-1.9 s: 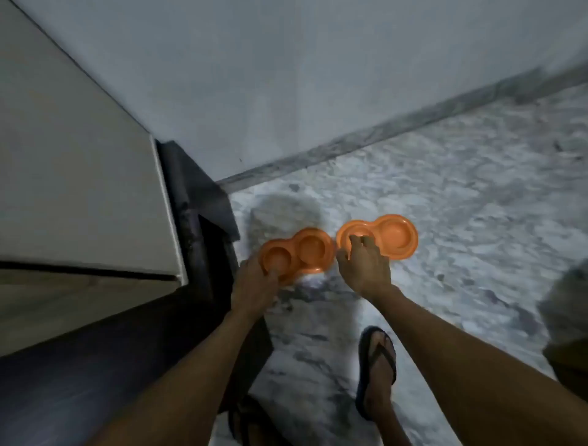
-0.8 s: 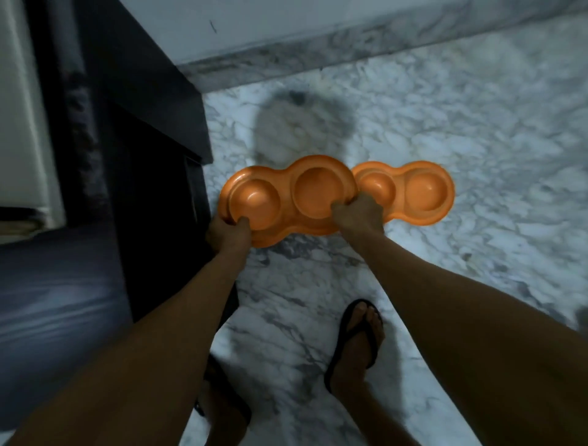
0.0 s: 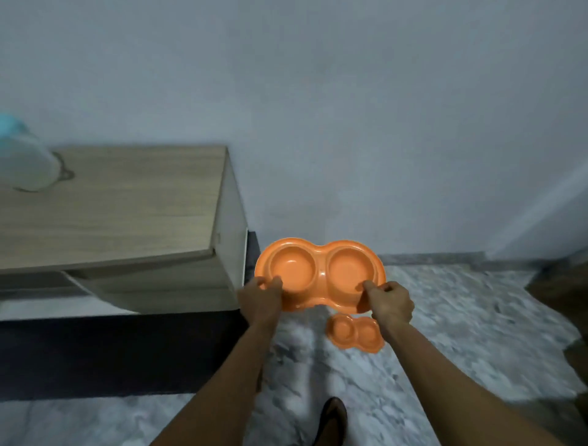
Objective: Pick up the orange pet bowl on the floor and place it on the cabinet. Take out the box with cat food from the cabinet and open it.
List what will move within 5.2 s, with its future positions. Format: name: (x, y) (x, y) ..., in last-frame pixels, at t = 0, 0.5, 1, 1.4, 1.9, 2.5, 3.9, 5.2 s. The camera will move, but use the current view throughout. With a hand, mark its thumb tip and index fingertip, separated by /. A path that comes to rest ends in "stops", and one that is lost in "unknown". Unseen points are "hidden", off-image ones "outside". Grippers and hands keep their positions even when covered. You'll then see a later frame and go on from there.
orange double pet bowl: (321, 275) (96, 316) outside outside outside outside outside outside
left hand: (278, 275)/(270, 283) outside outside outside outside outside outside outside
right hand: (363, 280)/(372, 294) (156, 315)/(175, 332) outside outside outside outside outside outside

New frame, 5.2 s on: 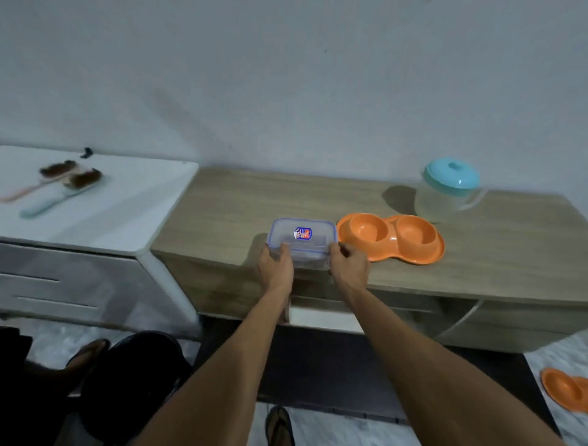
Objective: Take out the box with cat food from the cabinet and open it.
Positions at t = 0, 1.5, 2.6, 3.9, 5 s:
clear plastic cat food box: (302, 251) (294, 224) (293, 225) (290, 221) (291, 214)
clear snap-lock lid with label: (302, 235) (295, 219) (295, 219) (292, 207) (300, 192)
left hand: (285, 244)/(280, 241) (265, 190)/(262, 206) (290, 220)/(278, 231) (276, 205)/(280, 219) (270, 216)/(270, 216)
right hand: (332, 245)/(326, 257) (323, 196)/(323, 210) (286, 193)/(293, 201) (312, 198)/(315, 196) (319, 192)/(321, 194)

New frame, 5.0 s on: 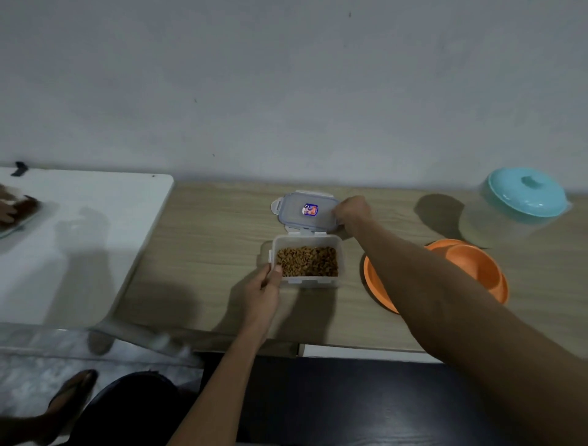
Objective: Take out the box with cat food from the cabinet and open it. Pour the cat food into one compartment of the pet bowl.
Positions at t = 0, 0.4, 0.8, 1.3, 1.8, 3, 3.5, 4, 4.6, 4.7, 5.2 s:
clear plastic cat food box: (308, 259) (309, 258) (310, 261) (403, 235) (491, 255) (484, 255) (487, 254) (482, 252) (401, 207) (395, 208) (389, 212)
left hand: (281, 268)/(280, 262) (282, 265)/(283, 261) (279, 267)/(286, 269) (343, 267)/(327, 256) (403, 302)/(376, 260) (396, 300)/(376, 261) (397, 300)/(376, 263) (400, 302)/(376, 262) (394, 297)/(373, 255) (392, 296)/(372, 255) (399, 300)/(374, 255)
right hand: (336, 212)/(338, 213) (343, 204)/(351, 207) (339, 254)/(342, 263) (435, 231)/(434, 232) (506, 244)/(530, 255) (477, 253)/(514, 255) (483, 254)/(518, 254) (522, 260)/(525, 264) (438, 200)/(433, 204) (430, 201)/(428, 205) (422, 202)/(421, 210)

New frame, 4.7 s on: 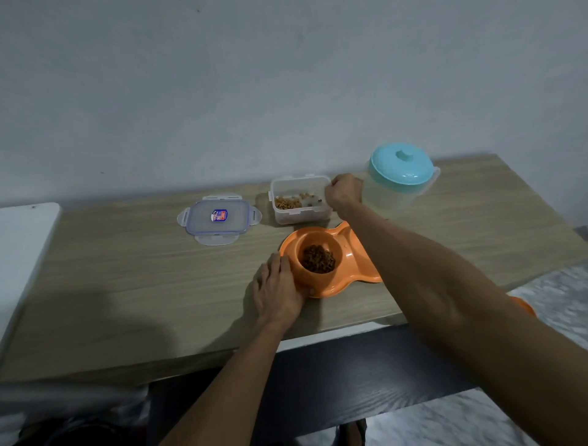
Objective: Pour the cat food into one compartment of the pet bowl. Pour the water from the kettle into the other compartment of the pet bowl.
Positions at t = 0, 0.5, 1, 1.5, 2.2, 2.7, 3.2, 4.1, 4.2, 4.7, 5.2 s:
clear pitcher with blue lid: (398, 176) (398, 176) (398, 176) (398, 176) (408, 186) (420, 192) (425, 194) stops
left hand: (306, 284)/(283, 249) (312, 287)/(285, 248) (360, 261)/(327, 222) (392, 262)/(345, 228) stops
right hand: (331, 186)/(331, 191) (323, 189)/(326, 196) (405, 124)/(396, 137) (438, 154)/(429, 170) (425, 156)/(443, 164) (423, 154)/(444, 163) (425, 154)/(449, 163) stops

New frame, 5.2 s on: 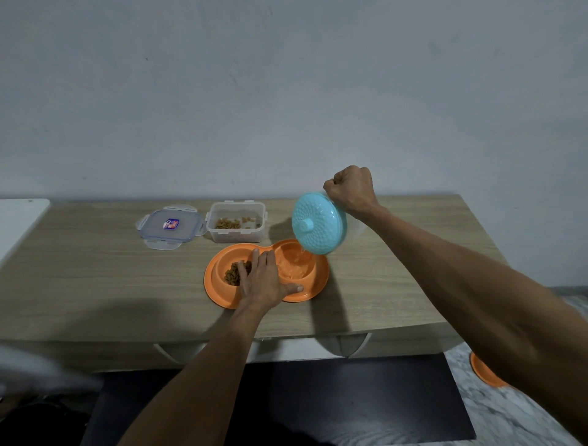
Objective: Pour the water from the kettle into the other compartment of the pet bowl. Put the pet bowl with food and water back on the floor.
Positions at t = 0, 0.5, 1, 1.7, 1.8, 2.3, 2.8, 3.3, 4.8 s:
orange double pet bowl: (266, 273) (266, 273) (266, 273) (266, 273) (266, 273) (269, 272) (269, 276) (349, 298) (582, 388)
clear pitcher with blue lid: (326, 223) (333, 215) (313, 196) (301, 201) stops
left hand: (302, 285)/(271, 248) (302, 285)/(271, 249) (302, 284)/(271, 247) (301, 284)/(271, 247) (303, 283)/(271, 247) (237, 257)/(209, 258) (228, 275)/(215, 284) (308, 287)/(292, 287) (553, 380)/(537, 377)
right hand: (337, 185)/(348, 192) (357, 188)/(369, 192) (339, 183)/(344, 188) (330, 184)/(329, 193) (337, 181)/(330, 193) (329, 231)/(333, 245) (313, 267)/(325, 278) (412, 303)/(417, 316) outside

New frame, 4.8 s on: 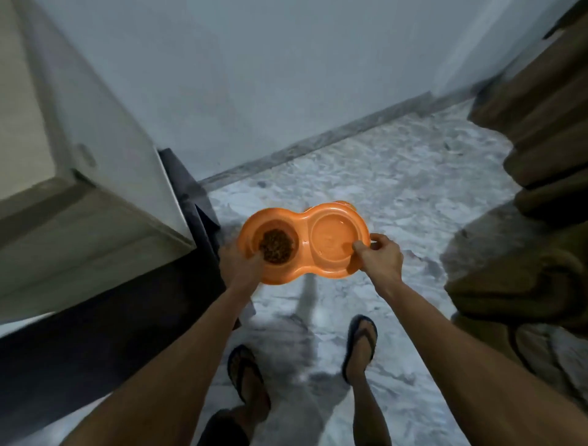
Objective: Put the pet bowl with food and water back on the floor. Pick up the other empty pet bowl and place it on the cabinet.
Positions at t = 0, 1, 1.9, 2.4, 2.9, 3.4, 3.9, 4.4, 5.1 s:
orange double pet bowl: (304, 243) (279, 259) (278, 261) (278, 261) (278, 261) (278, 261) (278, 261) (278, 261) hidden
orange double pet bowl: (343, 204) (343, 204) (343, 204) (330, 220) (339, 199) (316, 156) outside outside outside
left hand: (259, 251)/(252, 251) (259, 272)/(257, 273) (294, 226)/(283, 226) (311, 224)/(301, 226) (313, 207)/(303, 215) (262, 181)/(256, 200) outside unknown
right hand: (351, 241)/(364, 237) (302, 251)/(306, 253) (341, 223)/(352, 225) (352, 220)/(362, 222) (370, 193)/(384, 193) (381, 133)/(403, 129) (49, 250)/(151, 214) outside outside

